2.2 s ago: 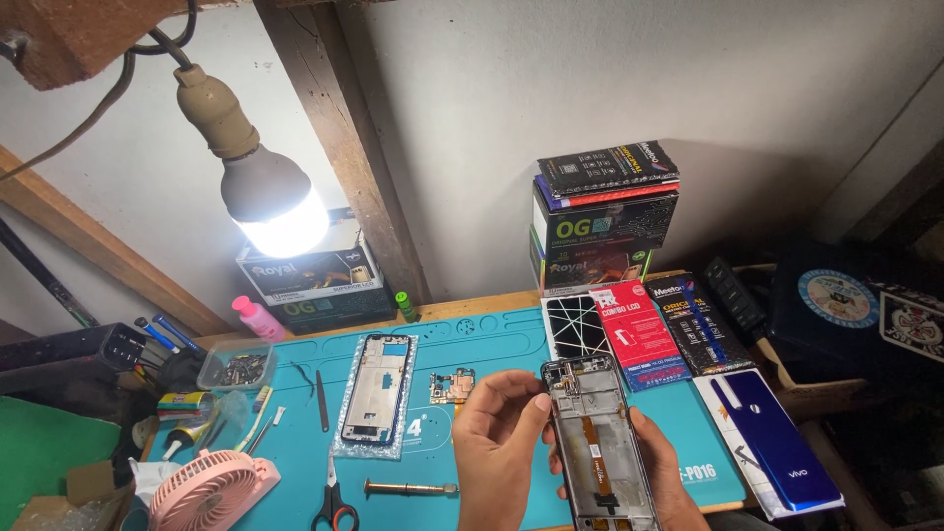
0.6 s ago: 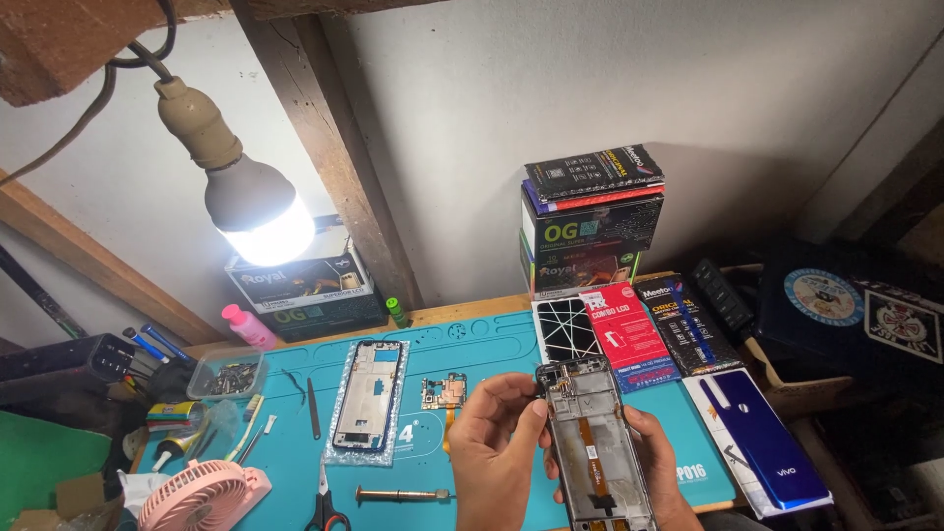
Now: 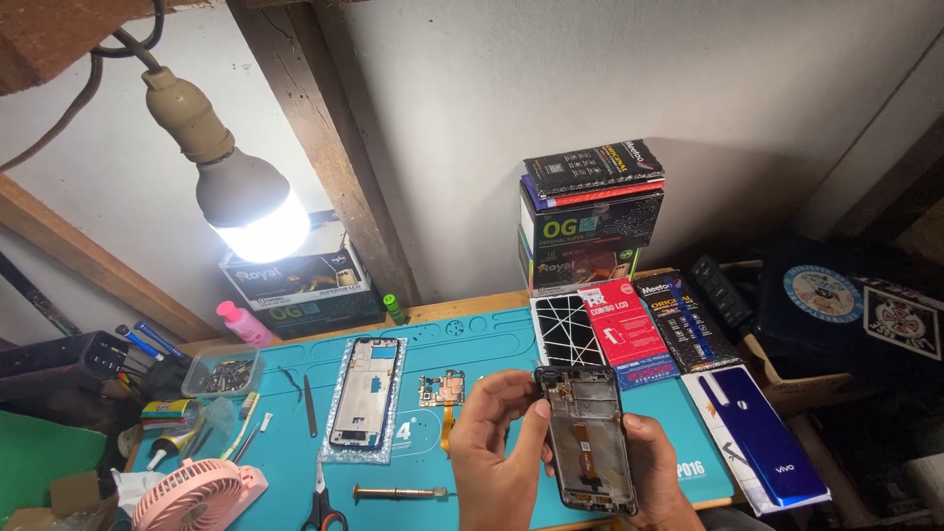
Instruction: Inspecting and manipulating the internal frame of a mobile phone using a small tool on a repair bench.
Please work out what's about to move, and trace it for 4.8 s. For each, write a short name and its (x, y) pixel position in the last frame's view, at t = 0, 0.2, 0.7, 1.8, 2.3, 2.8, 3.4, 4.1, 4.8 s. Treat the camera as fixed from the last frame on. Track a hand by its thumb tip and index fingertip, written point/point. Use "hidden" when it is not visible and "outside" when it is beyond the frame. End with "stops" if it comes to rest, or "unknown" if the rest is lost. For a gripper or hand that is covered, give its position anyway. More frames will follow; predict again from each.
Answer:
opened phone frame with orange flex cable: (586, 438) (585, 439) (586, 443) (574, 432) (575, 424) (600, 419) (613, 418) (603, 421) (597, 434)
left hand: (543, 403)/(535, 382) (537, 401)/(531, 382) (535, 405)/(532, 391) (525, 398)/(543, 371) (538, 399)/(561, 384) (563, 392)/(579, 379) (577, 390)/(594, 386) (565, 367)/(591, 351) (550, 400)/(546, 355)
right hand: (624, 410)/(551, 405) (622, 410)/(551, 404) (621, 409)/(555, 401) (593, 448)/(543, 393) (601, 452)/(551, 393) (631, 444)/(577, 386) (642, 445)/(589, 388) (626, 398)/(571, 388) (640, 383)/(553, 411)

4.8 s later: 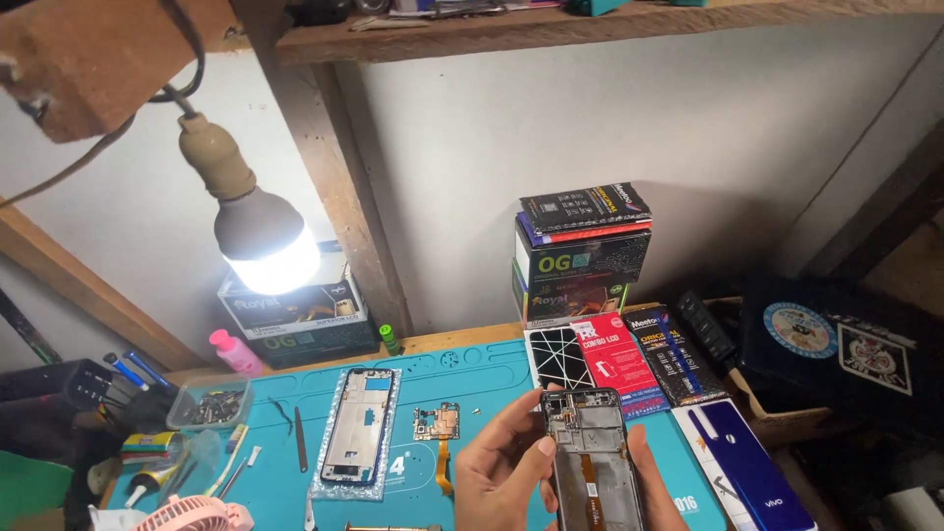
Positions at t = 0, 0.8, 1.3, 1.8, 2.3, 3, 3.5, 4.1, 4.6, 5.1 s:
opened phone frame with orange flex cable: (593, 472) (403, 425) (383, 395) (388, 397) (385, 408) stops
left hand: (547, 438)/(542, 392) (336, 376)/(347, 372) (315, 362)/(325, 355) (339, 363)/(346, 346) (340, 367)/(343, 354) stops
right hand: (632, 420)/(548, 449) (440, 366)/(382, 397) (431, 344)/(379, 373) (420, 343)/(371, 385) (408, 351)/(362, 379) stops

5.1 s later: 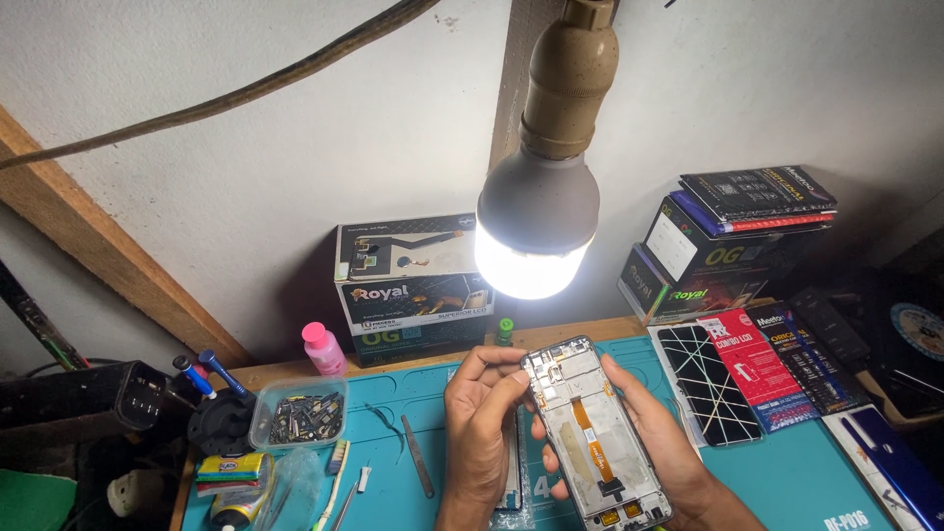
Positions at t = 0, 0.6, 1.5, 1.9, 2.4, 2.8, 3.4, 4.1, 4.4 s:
opened phone frame with orange flex cable: (593, 434) (585, 426) (589, 417) (595, 418) (603, 420) (603, 421) (587, 414) (577, 407) (576, 410)
left hand: (521, 371)/(525, 360) (526, 376)/(532, 357) (543, 376)/(546, 368) (554, 375)/(552, 370) (554, 377)/(556, 373) (549, 377)/(552, 371) (538, 370)/(536, 360) (551, 374)/(535, 359) (553, 379)/(532, 358)
right hand: (603, 354)/(530, 391) (608, 368)/(539, 381) (607, 374)/(551, 389) (606, 373)/(554, 395) (604, 372)/(556, 398) (610, 368)/(556, 414) (616, 365)/(560, 364) (586, 385)/(543, 346) (601, 379)/(546, 388)

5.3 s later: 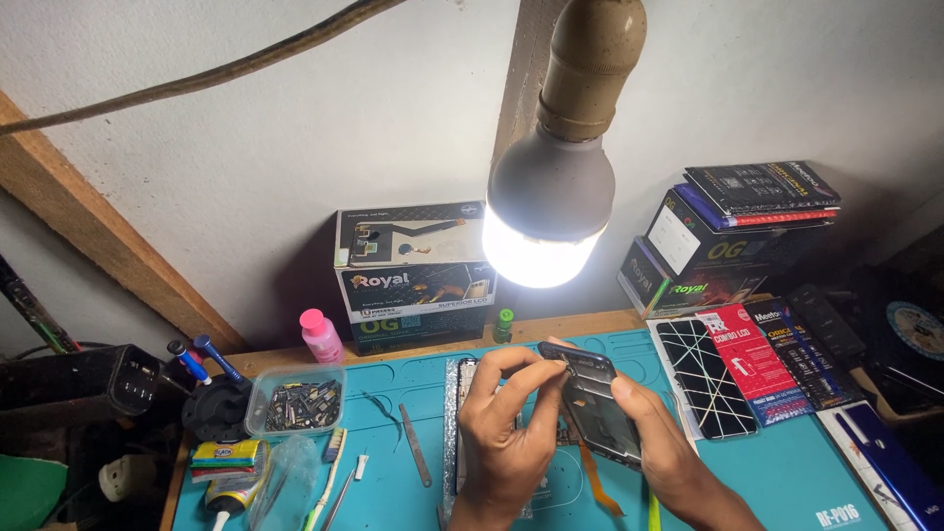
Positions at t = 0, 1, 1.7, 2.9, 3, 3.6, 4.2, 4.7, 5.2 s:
opened phone frame with orange flex cable: (596, 406) (620, 425) (611, 419) (597, 404) (597, 404) (599, 426) stops
left hand: (559, 372)/(559, 365) (562, 382)/(562, 377) (558, 381)/(549, 368) (556, 376)/(543, 362) (556, 375)/(543, 362) (559, 381)/(553, 343) (557, 377)/(557, 353) (558, 378)/(556, 361) (567, 381)/(565, 370)
right hand: (615, 380)/(564, 363) (624, 373)/(566, 402) (633, 365)/(568, 386) (630, 381)/(565, 348) (629, 376)/(564, 347) (631, 356)/(569, 352) (629, 355)/(561, 358) (627, 351)/(560, 338) (613, 361)/(555, 356)

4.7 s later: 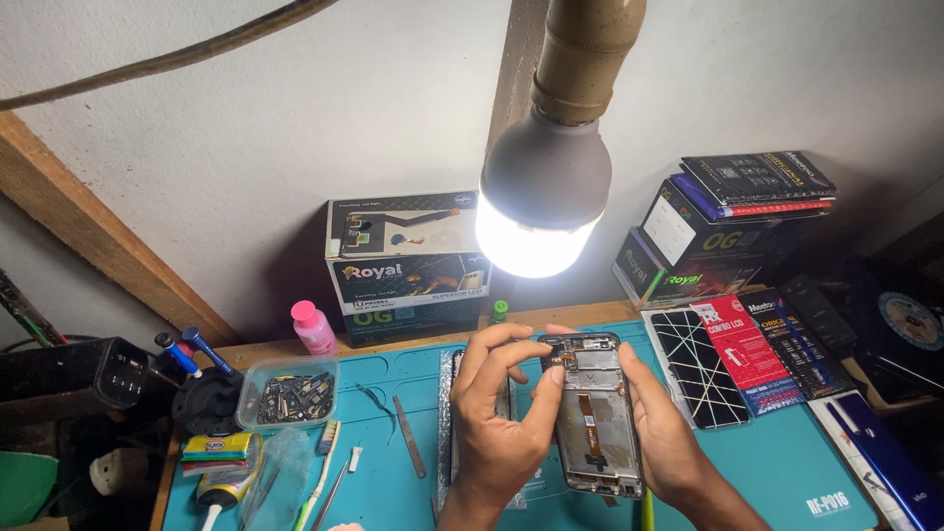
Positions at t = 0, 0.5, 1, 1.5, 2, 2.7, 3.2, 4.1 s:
opened phone frame with orange flex cable: (593, 413) (599, 415) (609, 419) (611, 425) (611, 417) (606, 425) (603, 429) (595, 391)
left hand: (553, 370)/(551, 353) (562, 372)/(560, 362) (559, 374)/(561, 372) (566, 378)/(568, 376) (546, 372)/(548, 358) (542, 367)/(557, 362) (550, 371)/(552, 352) (565, 376)/(572, 344)
right hand: (622, 342)/(555, 330) (608, 352)/(550, 347) (611, 355)/(562, 393) (583, 374)/(577, 395) (603, 355)/(584, 362) (590, 356)/(570, 359) (594, 358)/(586, 369) (601, 356)/(575, 361)

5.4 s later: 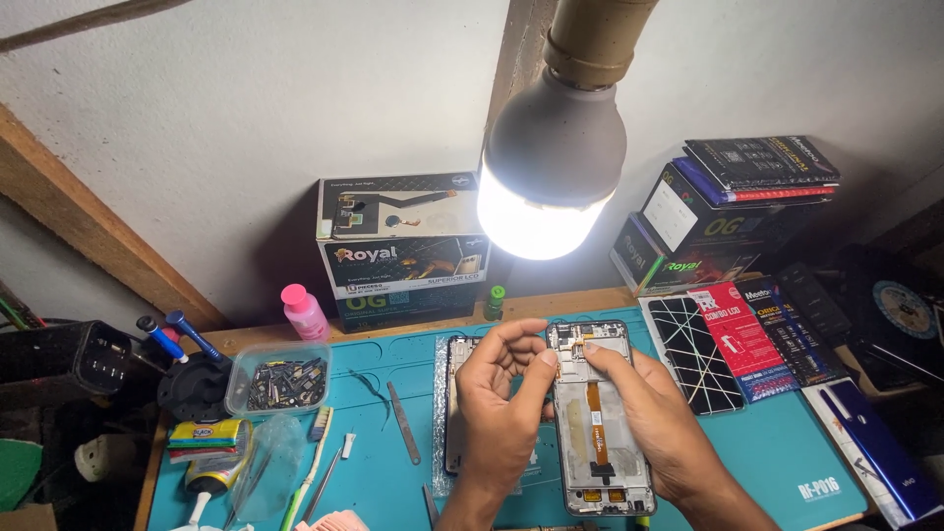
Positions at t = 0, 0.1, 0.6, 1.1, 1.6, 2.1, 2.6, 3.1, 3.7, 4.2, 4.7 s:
opened phone frame with orange flex cable: (600, 417) (600, 418) (597, 416) (593, 405) (597, 417) (602, 423) (634, 393) (630, 398) (605, 420) (615, 431) (617, 435)
left hand: (551, 354)/(549, 328) (550, 355)/(548, 329) (550, 355)/(549, 328) (553, 354)/(552, 338) (543, 352)/(556, 334) (543, 357)/(557, 336) (382, 361)/(406, 359) (373, 364)/(404, 363) (542, 348)/(559, 345) (549, 353)/(561, 349) (548, 356)/(560, 358)
right hand: (586, 348)/(571, 357) (587, 347)/(570, 356) (588, 346)/(569, 356) (589, 349)/(568, 355) (583, 354)/(561, 350) (595, 356)/(561, 363) (673, 315)/(602, 325) (665, 319)/(597, 331) (630, 335)/(560, 329) (624, 333)/(550, 329) (624, 336)/(547, 335)

